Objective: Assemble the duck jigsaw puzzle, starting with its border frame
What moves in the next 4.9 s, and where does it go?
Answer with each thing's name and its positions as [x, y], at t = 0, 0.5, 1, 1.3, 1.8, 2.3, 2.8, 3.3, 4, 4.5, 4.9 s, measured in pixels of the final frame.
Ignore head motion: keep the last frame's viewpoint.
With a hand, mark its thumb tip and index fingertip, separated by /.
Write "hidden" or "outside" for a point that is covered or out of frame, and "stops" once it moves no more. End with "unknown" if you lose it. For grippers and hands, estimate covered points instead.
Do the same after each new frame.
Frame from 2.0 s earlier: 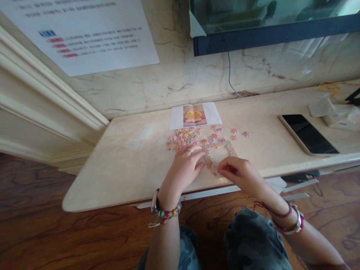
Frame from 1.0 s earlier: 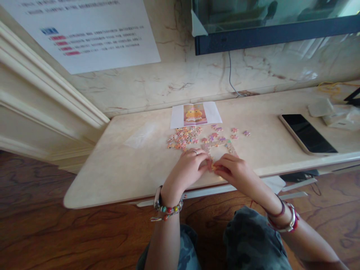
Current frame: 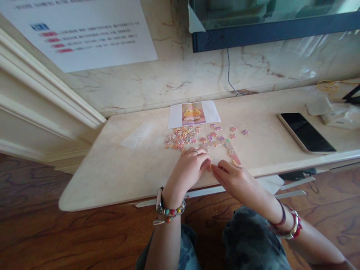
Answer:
pink and orange edge puzzle piece: [202, 140] [202, 140] [202, 140] [202, 140] [202, 140] [202, 140] [203, 139] [227, 145] [242, 158] [239, 164] [240, 166]
left hand: [210, 163]/[211, 164] [209, 165]/[211, 166] [209, 168]/[210, 158] [206, 165]/[207, 155] [205, 165]/[206, 153] [206, 164]/[206, 152] [204, 167]/[205, 156] [205, 166]/[207, 154] stops
right hand: [218, 174]/[213, 174] [218, 174]/[212, 174] [246, 145]/[240, 143] [239, 149]/[232, 140] [231, 154]/[226, 147] [225, 140]/[218, 138] [205, 138]/[203, 137] [230, 149]/[227, 147] [246, 159]/[243, 160] [244, 165]/[243, 166] [245, 164]/[243, 169]

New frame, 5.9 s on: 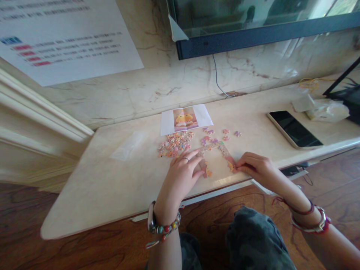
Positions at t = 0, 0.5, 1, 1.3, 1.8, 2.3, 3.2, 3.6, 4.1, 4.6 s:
pink and orange edge puzzle piece: [234, 170] [234, 170] [234, 170] [234, 169] [241, 161] [238, 161] [220, 173] [213, 173] [213, 174] [211, 176]
right hand: [240, 167]/[237, 171] [241, 167]/[238, 171] [240, 166]/[238, 171] [239, 166]/[238, 172] [247, 164]/[245, 163] [243, 166]/[237, 162] [223, 175]/[223, 174] [216, 176]/[212, 173] [218, 175]/[216, 168] [216, 177]/[214, 173]

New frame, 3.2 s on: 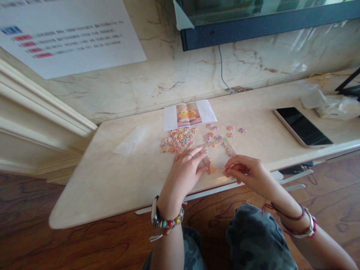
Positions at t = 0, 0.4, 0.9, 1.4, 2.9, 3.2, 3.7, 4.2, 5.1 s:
pink and orange edge puzzle piece: [224, 170] [217, 170] [217, 171] [215, 172] [217, 172] [226, 167] [221, 169] [215, 173] [212, 176]
right hand: [227, 172]/[227, 171] [220, 173]/[216, 170] [222, 172]/[220, 165] [219, 174]/[217, 170] [222, 176]/[219, 172] [229, 171]/[226, 167] [226, 175]/[224, 171] [220, 175]/[215, 174] [212, 181]/[215, 180]

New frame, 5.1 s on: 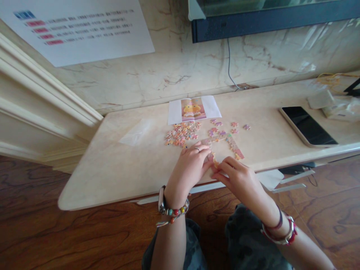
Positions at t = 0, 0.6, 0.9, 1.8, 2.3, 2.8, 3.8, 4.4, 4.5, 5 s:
left hand: [211, 161]/[214, 151] [213, 162]/[214, 153] [213, 165]/[215, 154] [213, 154]/[211, 140] [212, 153]/[212, 139] [213, 145]/[214, 131] [206, 153]/[210, 143] [209, 154]/[212, 144] stops
right hand: [215, 174]/[217, 173] [220, 175]/[216, 173] [237, 163]/[229, 154] [235, 144]/[224, 135] [237, 143]/[226, 134] [249, 129]/[244, 129] [237, 122]/[235, 125] [234, 122]/[235, 123] [234, 122]/[235, 123] [235, 130]/[234, 131]

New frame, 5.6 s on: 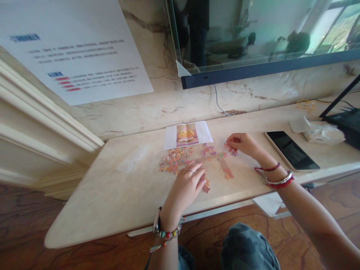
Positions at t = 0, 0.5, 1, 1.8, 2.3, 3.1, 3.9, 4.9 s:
dusky pink border puzzle piece: hidden hidden [208, 148] [231, 173] [233, 178] [232, 180] stops
right hand: [226, 145]/[227, 147] [227, 143]/[223, 144] [207, 152]/[206, 151] [231, 172]/[231, 173] [234, 178]/[234, 180] [234, 179]/[233, 181] [245, 162]/[240, 163] [230, 156]/[227, 154]

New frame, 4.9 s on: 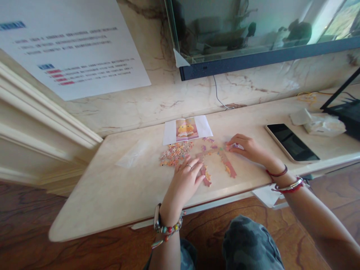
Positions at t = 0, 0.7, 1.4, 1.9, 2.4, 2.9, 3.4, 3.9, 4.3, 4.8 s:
small pink puzzle piece: [228, 148] [234, 168] [237, 179] [238, 171] [238, 164] [238, 168] [239, 168] [239, 166] [239, 166] [237, 169]
right hand: [230, 149]/[227, 148] [240, 173]/[232, 167] [246, 184]/[239, 182] [245, 176]/[239, 174] [245, 169]/[239, 167] [245, 172]/[241, 170] [243, 173]/[239, 169] [242, 167]/[238, 167] [241, 167]/[238, 165] [238, 171]/[234, 166]

